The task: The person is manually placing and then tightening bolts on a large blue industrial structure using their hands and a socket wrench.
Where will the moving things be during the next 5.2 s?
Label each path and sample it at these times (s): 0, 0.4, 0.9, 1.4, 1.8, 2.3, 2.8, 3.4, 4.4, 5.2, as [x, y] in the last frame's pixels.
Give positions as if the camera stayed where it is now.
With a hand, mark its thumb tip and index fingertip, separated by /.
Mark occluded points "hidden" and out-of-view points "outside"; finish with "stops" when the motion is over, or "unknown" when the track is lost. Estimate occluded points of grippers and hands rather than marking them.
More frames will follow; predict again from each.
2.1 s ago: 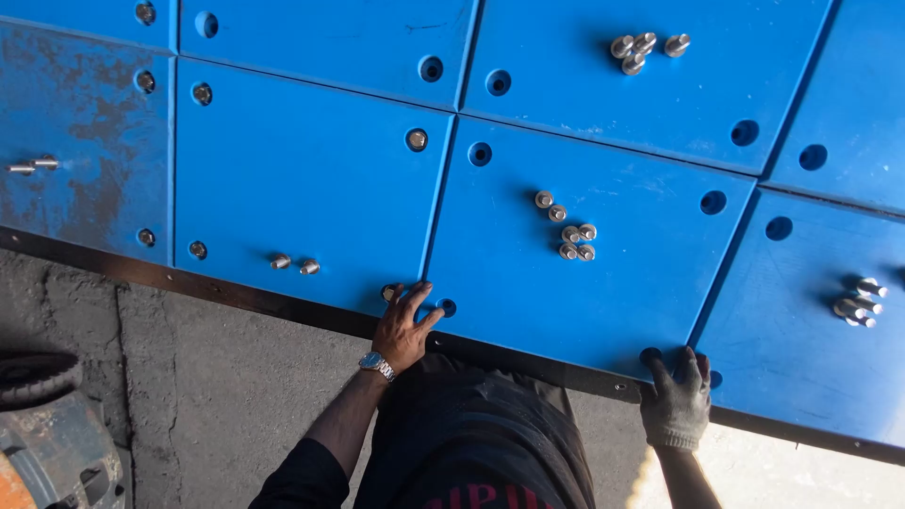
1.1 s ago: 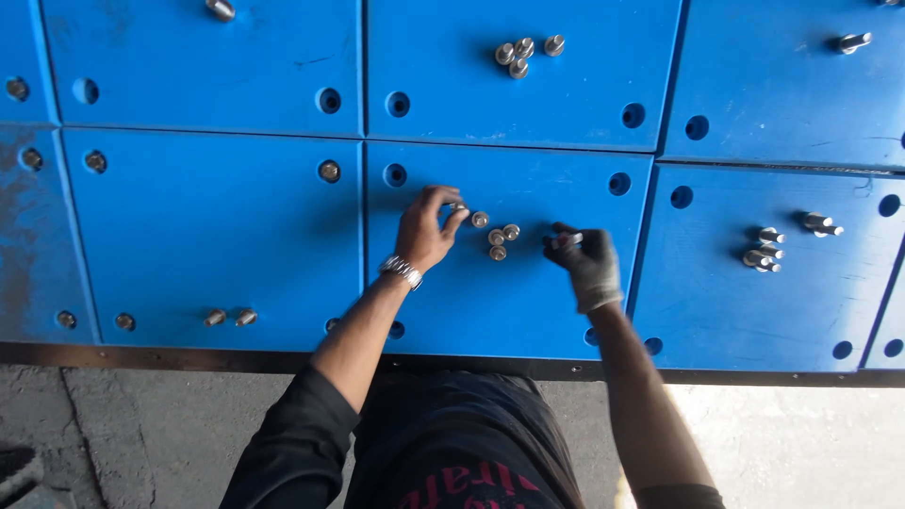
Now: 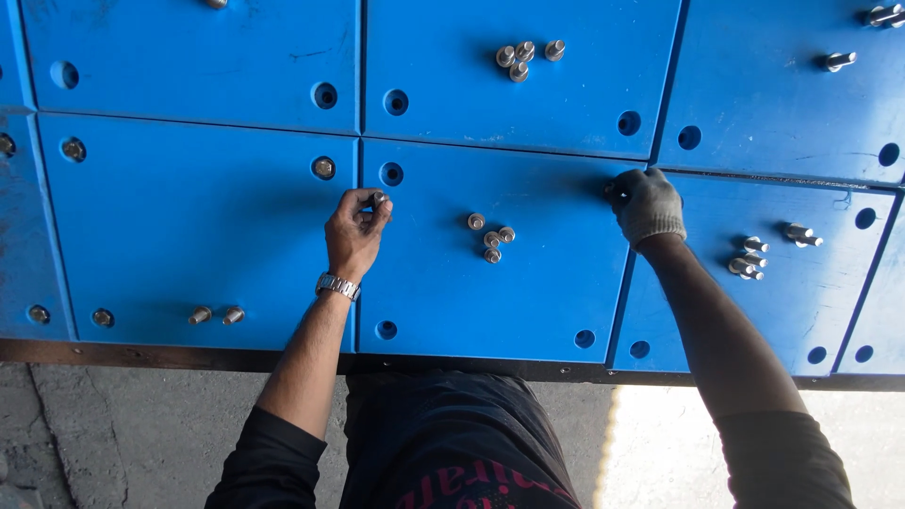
silver hex bolt: [378, 199] [371, 193] [391, 176] [392, 173] [393, 171] [395, 169] [397, 169] [392, 166] hidden hidden
silver hex bolt: [621, 195] hidden hidden hidden hidden hidden hidden [612, 200] hidden [598, 194]
left hand: [390, 203]/[379, 195] [389, 195]/[378, 185] [402, 184]/[400, 164] [400, 173]/[406, 148] [398, 170]/[398, 167] [400, 183]/[386, 163] [402, 180]/[399, 166] [402, 179]/[395, 154] [408, 183]/[407, 157] [381, 177]/[392, 162]
right hand: [612, 196]/[619, 184] [609, 193]/[627, 190] [621, 194]/[648, 195] [611, 196]/[638, 201] [615, 191]/[642, 196] [613, 187]/[639, 190] [613, 192]/[640, 190] [616, 189]/[642, 195] [615, 188]/[643, 195] [599, 206]/[619, 184]

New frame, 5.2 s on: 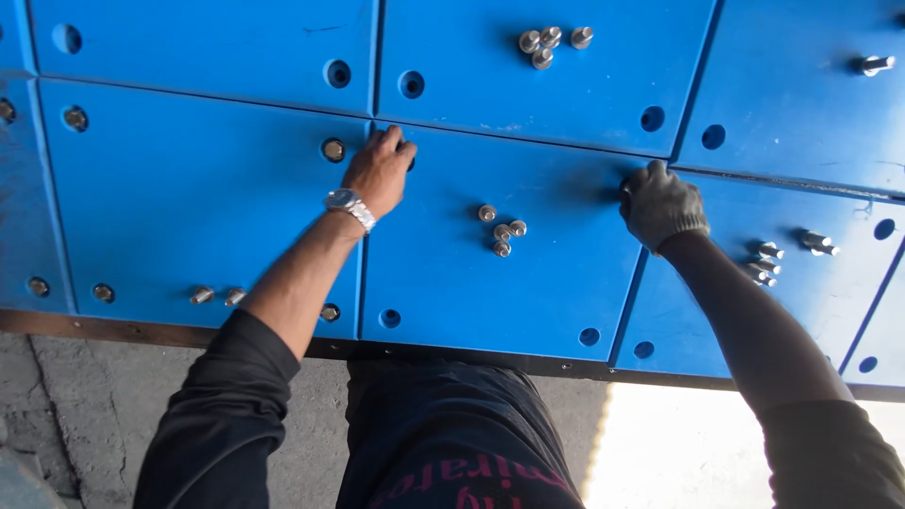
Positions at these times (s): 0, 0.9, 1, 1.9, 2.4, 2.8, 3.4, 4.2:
silver hex bolt: [626, 189] [619, 145] stops
silver hex bolt: [486, 213] [421, 216] [382, 230] [390, 241] [394, 246] [391, 241] stops
silver hex bolt: [518, 228] [530, 202] [537, 188] [526, 333] [603, 290] [599, 265] stops
left hand: [397, 167]/[409, 152] [441, 213]/[432, 210] [409, 228]/[402, 227] [420, 245]/[419, 236] [402, 250]/[392, 241] [395, 243]/[385, 235] [393, 244]/[395, 232] [397, 243]/[388, 234]
right hand: [619, 202]/[640, 181] [532, 201]/[536, 188] [538, 187]/[551, 179] [535, 328]/[542, 320] [600, 291]/[618, 283] [595, 269]/[602, 258] stops

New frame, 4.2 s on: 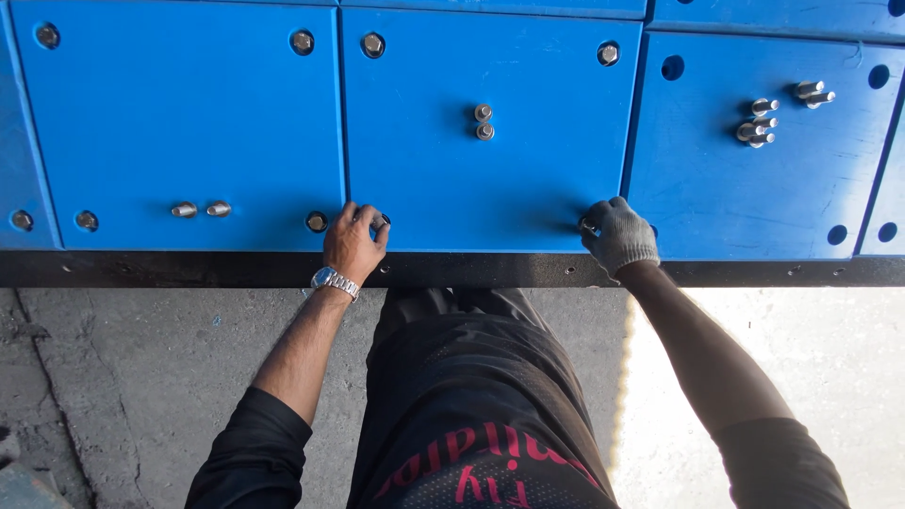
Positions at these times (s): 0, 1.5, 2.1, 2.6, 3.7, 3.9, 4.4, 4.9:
silver hex bolt: [382, 222] hidden hidden [394, 213] [382, 217] [377, 222] [366, 237] [366, 237]
silver hex bolt: [482, 113] [482, 113] [482, 113] [482, 113] [482, 113] [482, 113] [482, 113] [463, 137]
silver hex bolt: [485, 131] [485, 131] [485, 131] [485, 131] [485, 131] [485, 131] [485, 131] [466, 159]
left hand: [386, 229]/[376, 220] [384, 228]/[387, 218] [384, 226]/[385, 214] [389, 225]/[390, 212] [390, 222]/[384, 213] [400, 214]/[392, 206] [466, 168]/[458, 153] [464, 174]/[484, 147]
right hand: [583, 235]/[592, 216] [576, 224]/[604, 219] [576, 226]/[600, 226] [588, 215]/[610, 222] [571, 227]/[593, 213] [572, 226]/[594, 216] [573, 247]/[582, 227] [561, 251]/[579, 241]

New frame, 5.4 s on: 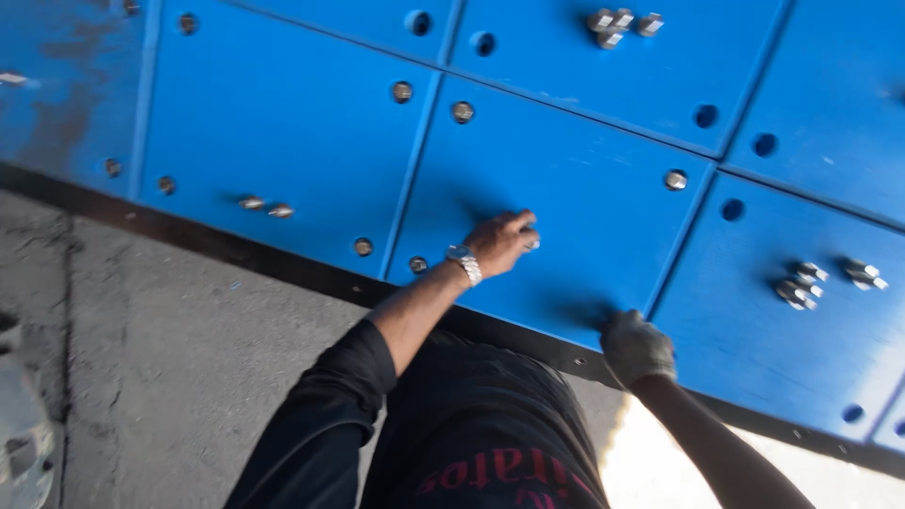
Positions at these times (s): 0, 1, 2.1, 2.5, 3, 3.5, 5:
silver hex bolt: [530, 243] hidden [649, 294] [620, 324] [614, 291] stops
left hand: [527, 246]/[531, 245] [568, 264]/[566, 253] [572, 305]/[585, 284] [391, 253]/[388, 247] [274, 74]/[265, 62] [309, 31]/[308, 9] [310, 15]/[309, 3]
right hand: [602, 327]/[616, 324] [576, 319]/[586, 325] [620, 324]/[647, 323] [604, 312]/[624, 318] [486, 162]/[500, 155] [501, 91]/[515, 73] [495, 89]/[515, 71]

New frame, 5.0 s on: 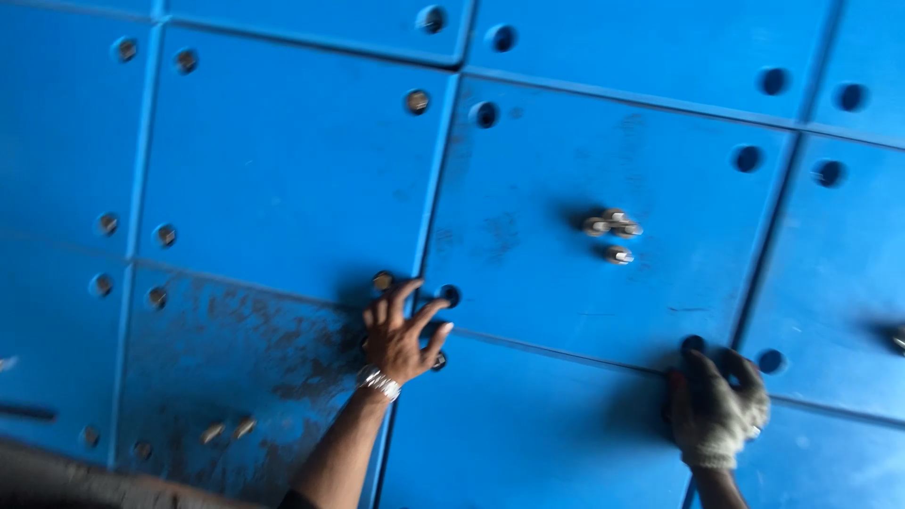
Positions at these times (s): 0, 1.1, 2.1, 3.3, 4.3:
silver hex bolt: [618, 254] [618, 254] [618, 254] [697, 341] hidden
right hand: [672, 377]/[696, 357] [675, 377]/[696, 358] [723, 373]/[739, 362] [699, 349]/[707, 326] [688, 335]/[703, 332]

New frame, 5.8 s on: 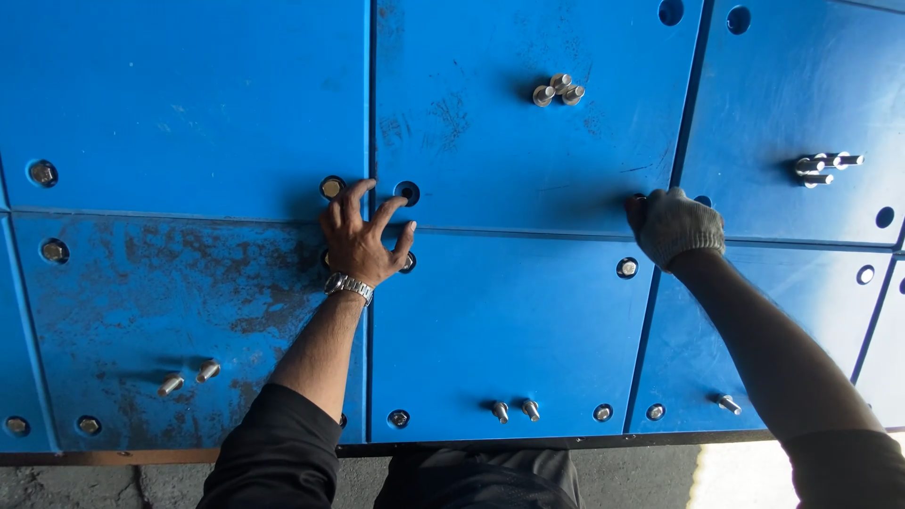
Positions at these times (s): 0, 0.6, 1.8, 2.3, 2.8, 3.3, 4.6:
silver hex bolt: [543, 95] [543, 95] [543, 95] [545, 85] outside outside outside
silver hex bolt: [573, 95] [573, 95] [573, 95] [575, 89] [591, 82] [583, 80] [579, 75]
left hand: [409, 222]/[399, 203] [407, 223]/[396, 201] [534, 104]/[524, 75] [543, 95]/[542, 69] outside outside outside
right hand: [630, 198]/[658, 216] [625, 200]/[653, 208] [628, 194]/[642, 207] [564, 91]/[584, 66] [586, 76]/[595, 70] [580, 77]/[593, 71] [575, 73]/[590, 65]

